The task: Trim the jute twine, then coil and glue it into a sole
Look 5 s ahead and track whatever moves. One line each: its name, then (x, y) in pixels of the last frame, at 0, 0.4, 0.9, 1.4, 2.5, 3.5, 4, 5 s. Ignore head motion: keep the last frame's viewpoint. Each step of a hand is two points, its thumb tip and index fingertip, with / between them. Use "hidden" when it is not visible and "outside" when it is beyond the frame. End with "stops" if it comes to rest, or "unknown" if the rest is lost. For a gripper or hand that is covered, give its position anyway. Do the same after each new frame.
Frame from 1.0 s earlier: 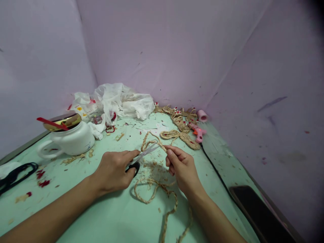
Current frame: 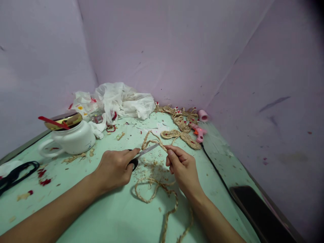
black-handled scissors: (139, 155) (136, 148) (141, 156) (141, 160) (141, 159) (139, 155) (141, 162) (141, 159)
braided jute twine: (162, 185) (162, 185) (161, 193) (163, 193) (163, 194) (161, 194) stops
left hand: (130, 163)/(139, 152) (129, 158)/(138, 150) (132, 163)/(142, 157) (134, 168)/(142, 155) (132, 167)/(142, 152) (132, 164)/(140, 159) (133, 171)/(143, 157) (134, 167)/(141, 157)
right hand: (168, 150)/(162, 148) (168, 149)/(164, 148) (161, 157)/(156, 162) (163, 154)/(164, 151) (162, 156)/(161, 152) (158, 161)/(156, 156) (156, 163)/(151, 159) (156, 161)/(158, 160)

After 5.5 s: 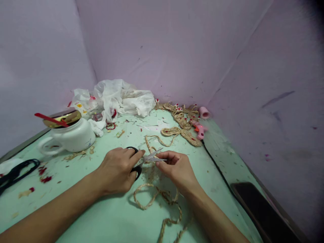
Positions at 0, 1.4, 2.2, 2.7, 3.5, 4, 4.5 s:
black-handled scissors: (142, 161) (141, 158) (141, 162) (141, 158) (138, 140) (132, 126) (133, 125)
braided jute twine: (161, 192) (160, 190) (161, 191) (160, 191) (159, 190) (169, 178) (170, 183)
left hand: (135, 169)/(144, 153) (133, 167)/(145, 152) (132, 170)/(143, 155) (132, 166)/(142, 161) (146, 147)/(143, 137) (137, 130)/(134, 123) (141, 130)/(137, 123)
right hand: (155, 163)/(155, 158) (156, 160)/(152, 156) (158, 165)/(150, 157) (158, 163)/(154, 158) (160, 153)/(163, 159) (167, 165)/(173, 172) (163, 160)/(162, 168)

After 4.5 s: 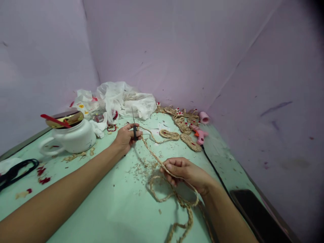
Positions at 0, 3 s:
braided jute twine: (171, 188) (156, 152)
black smartphone: (256, 216) (232, 157)
right hand: (165, 164)/(163, 173) (241, 156)/(217, 158)

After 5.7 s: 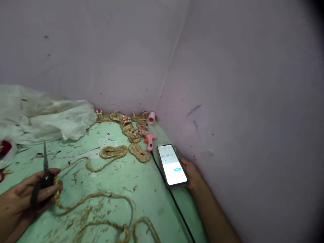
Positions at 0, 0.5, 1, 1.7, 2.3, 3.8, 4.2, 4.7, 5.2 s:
black-handled scissors: hidden hidden (47, 177) (70, 180) (67, 179) (65, 210) (65, 210) (51, 200) (56, 200)
braided jute twine: hidden hidden (71, 205) (85, 221) (88, 222) (93, 223) (92, 221) (93, 220) (95, 217)
right hand: (175, 155)/(167, 157) (175, 162)/(173, 155) (79, 176)/(81, 172) (74, 197)/(79, 203) (75, 204)/(82, 198) (86, 200)/(83, 198) (84, 200)/(85, 198) (82, 191)/(79, 196) (81, 191)/(81, 183)

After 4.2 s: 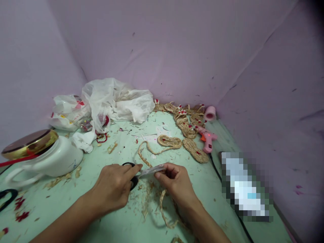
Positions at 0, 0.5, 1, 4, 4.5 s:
black-handled scissors: (139, 174) (133, 164) (134, 164) hidden hidden
braided jute twine: (162, 196) (163, 195) (164, 193) (155, 169) (158, 175)
left hand: (127, 179)/(141, 167) (139, 172)/(138, 162) (133, 173)/(137, 162) unknown
right hand: (155, 175)/(155, 174) (155, 167)/(149, 169) (154, 167)/(149, 159) (153, 177)/(153, 168) (162, 179)/(153, 167)

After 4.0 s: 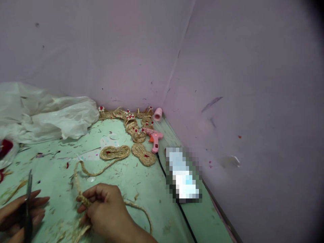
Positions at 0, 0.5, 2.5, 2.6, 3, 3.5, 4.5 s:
braided jute twine: (84, 200) (84, 210) (78, 195) (80, 198) (85, 206) (92, 218) (87, 231)
right hand: (81, 214)/(79, 202) (90, 213)/(77, 201) (79, 208)/(79, 200) unknown

